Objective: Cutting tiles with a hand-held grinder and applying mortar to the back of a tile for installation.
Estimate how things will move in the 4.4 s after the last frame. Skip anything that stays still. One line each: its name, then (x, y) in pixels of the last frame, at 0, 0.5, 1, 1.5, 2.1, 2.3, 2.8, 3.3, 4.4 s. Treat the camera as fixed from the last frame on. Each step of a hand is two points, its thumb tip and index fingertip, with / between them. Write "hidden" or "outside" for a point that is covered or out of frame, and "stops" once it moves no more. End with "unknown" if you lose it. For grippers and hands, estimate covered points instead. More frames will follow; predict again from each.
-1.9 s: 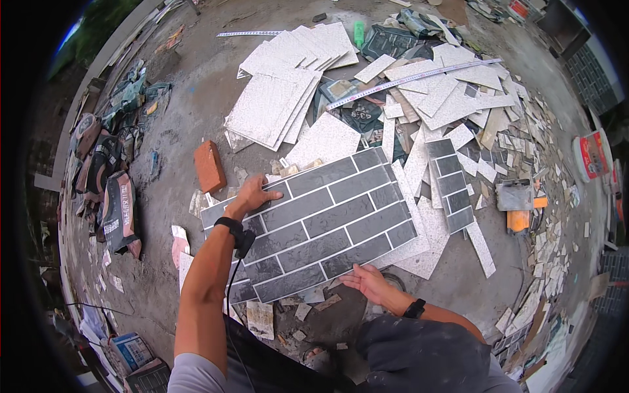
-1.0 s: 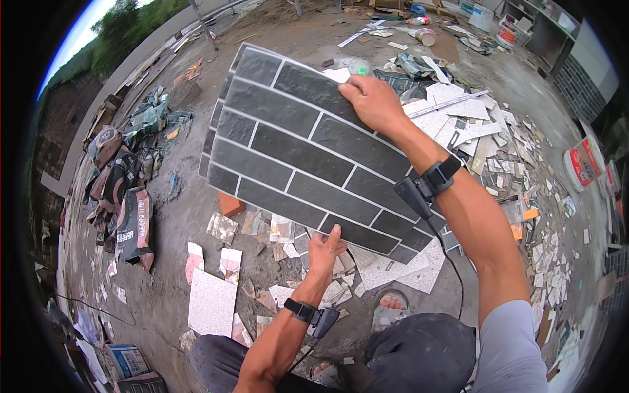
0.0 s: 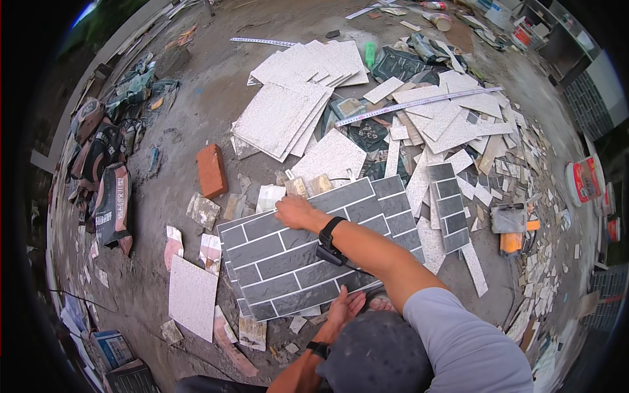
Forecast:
dark grey brick-pattern tile: (300, 253) (309, 255) (312, 254) (311, 249) (310, 252) (305, 253) (303, 249) (315, 251) (313, 249)
left hand: (341, 286)/(357, 292) (349, 287)/(361, 292) (245, 267)/(235, 265) (247, 265)/(240, 266) (244, 260)/(242, 262) (236, 262)/(235, 264) (230, 280)/(229, 282) (234, 286)/(236, 291) (228, 226)/(221, 219)
right hand: (277, 217)/(283, 212) (286, 221)/(288, 213) (393, 236)/(402, 224) (386, 246)/(396, 239) (384, 250)/(393, 244) (377, 251)/(387, 244) (393, 271)/(396, 266) (392, 274)/(391, 273) (389, 285)/(395, 277)

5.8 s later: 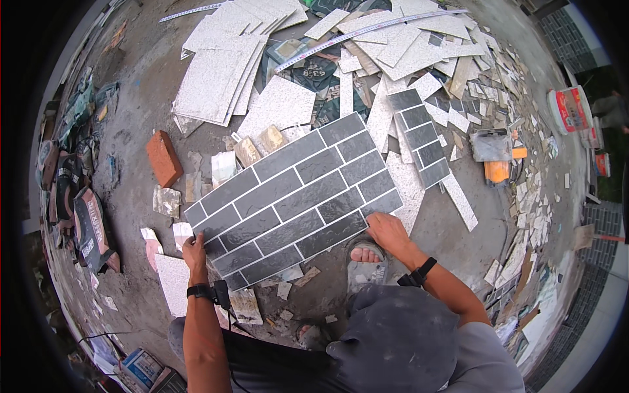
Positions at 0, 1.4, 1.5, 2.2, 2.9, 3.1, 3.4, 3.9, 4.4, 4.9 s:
left hand: (201, 234)/(190, 237) (218, 263)/(219, 271) (218, 263)/(219, 271) (217, 259)/(216, 268) (193, 197)/(176, 191) (293, 211)/(283, 163) (305, 226)/(292, 175) (308, 230)/(295, 178) (304, 235)/(291, 184) (309, 233)/(295, 183)
right hand: (372, 229)/(374, 225) (373, 225)/(373, 223) (373, 225)/(373, 223) (372, 224)/(372, 222) (376, 227)/(380, 223) (447, 196)/(453, 197) (510, 163)/(513, 168) (518, 147)/(521, 152) (465, 140)/(471, 132) (441, 132)/(443, 140)

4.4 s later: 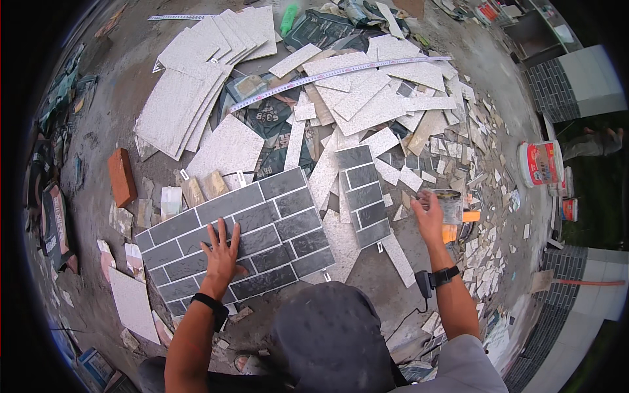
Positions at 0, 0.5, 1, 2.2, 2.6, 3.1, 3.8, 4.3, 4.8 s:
narrow grey brick-pattern tile offcut: (365, 196) (375, 188) (418, 108) (425, 109) stops
orange and grey hand-held tile grinder: (448, 213) (448, 213) (448, 213) (440, 237) (355, 188) (312, 166) (312, 164) (312, 169) (310, 161)
left hand: (247, 273)/(239, 225) (252, 272)/(243, 224) (250, 272)/(242, 224) (255, 270)/(248, 223) (256, 269)/(248, 222) (256, 266)/(248, 220) (261, 263)/(254, 219) (263, 266)/(257, 222) (260, 268)/(252, 220)
right hand: (421, 202)/(431, 193) (396, 194)/(397, 201) (433, 151)/(432, 148) (451, 228)/(448, 226) (369, 197)/(371, 188) (318, 178)/(322, 172) (315, 176)/(315, 165) (315, 180)/(317, 170) (313, 174)/(317, 173)

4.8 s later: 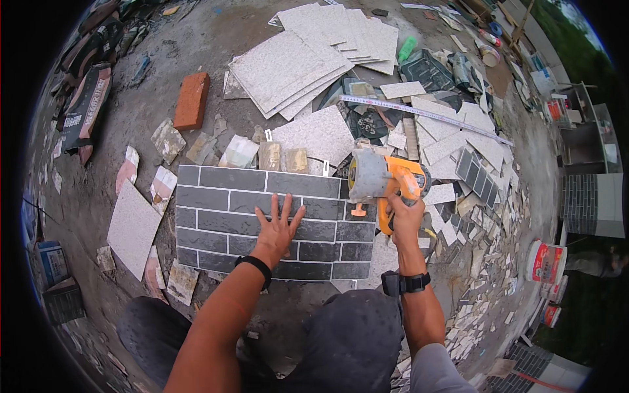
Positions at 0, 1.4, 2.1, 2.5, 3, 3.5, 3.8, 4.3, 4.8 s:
dark grey brick-pattern tile: (258, 223) (257, 221) (264, 220) (255, 217) (213, 217) stops
orange and grey hand-held tile grinder: (385, 181) (369, 243) (369, 293) (395, 290) (394, 239) (382, 190) (381, 178) stops
left hand: (287, 255)/(303, 208) (283, 253)/(299, 205) (289, 249)/(313, 207) (297, 255)/(328, 229) (240, 249)/(247, 202) (242, 249)/(239, 200) unknown
right hand: (391, 195)/(394, 194) (375, 263)/(377, 261) (374, 316)/(376, 311) (400, 315)/(404, 309) (405, 264)/(409, 251) (390, 206)/(393, 202) (387, 194)/(390, 190) (386, 193)/(387, 190) (386, 192)/(387, 184)

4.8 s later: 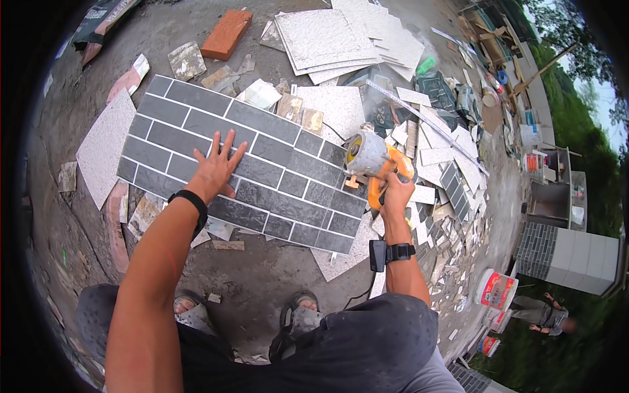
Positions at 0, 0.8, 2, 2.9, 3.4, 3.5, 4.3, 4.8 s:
orange and grey hand-held tile grinder: (377, 162) (374, 171) (368, 189) (364, 206) (360, 210) (361, 213) (355, 229) (353, 235)
right hand: (387, 173)/(390, 167) (385, 184)/(386, 180) (379, 204)/(382, 195) (373, 221)/(377, 215) (369, 226)/(373, 221) (369, 230)/(374, 225) (364, 245)/(368, 239) (360, 253)/(365, 248)

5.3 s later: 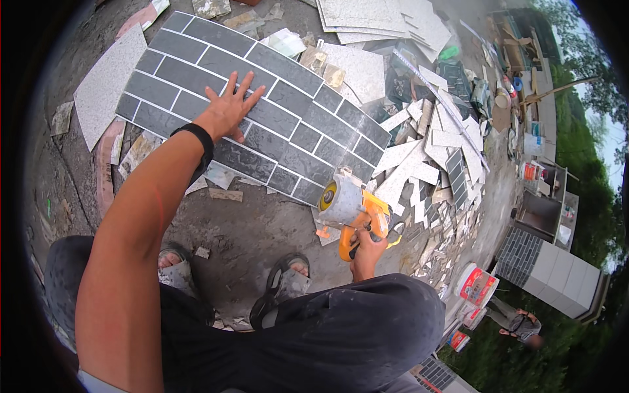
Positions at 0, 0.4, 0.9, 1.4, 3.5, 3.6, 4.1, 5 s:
dark grey brick-pattern tile: (217, 96) (219, 96) (218, 96) (223, 94) (405, 179) (432, 223) (386, 328) outside
longer dark grey brick-pattern tile: (328, 147) (328, 147) (328, 147) (328, 147) (328, 147) (328, 147) (294, 131) hidden
orange and grey hand-held tile grinder: (355, 209) (351, 214) (359, 226) (402, 249) hidden hidden (409, 249) (409, 249)
left hand: (234, 140)/(263, 88) (235, 140)/(263, 87) (234, 141)/(261, 89) (232, 128)/(262, 82) outside (263, 43)/(262, 26) (263, 74)/(263, 53) unknown
right hand: (359, 229)/(365, 224) (357, 233)/(362, 230) (369, 244)/(374, 237) (424, 252)/(419, 247) (430, 255)/(431, 245) (443, 293)/(445, 284) (381, 374)/(386, 369) outside

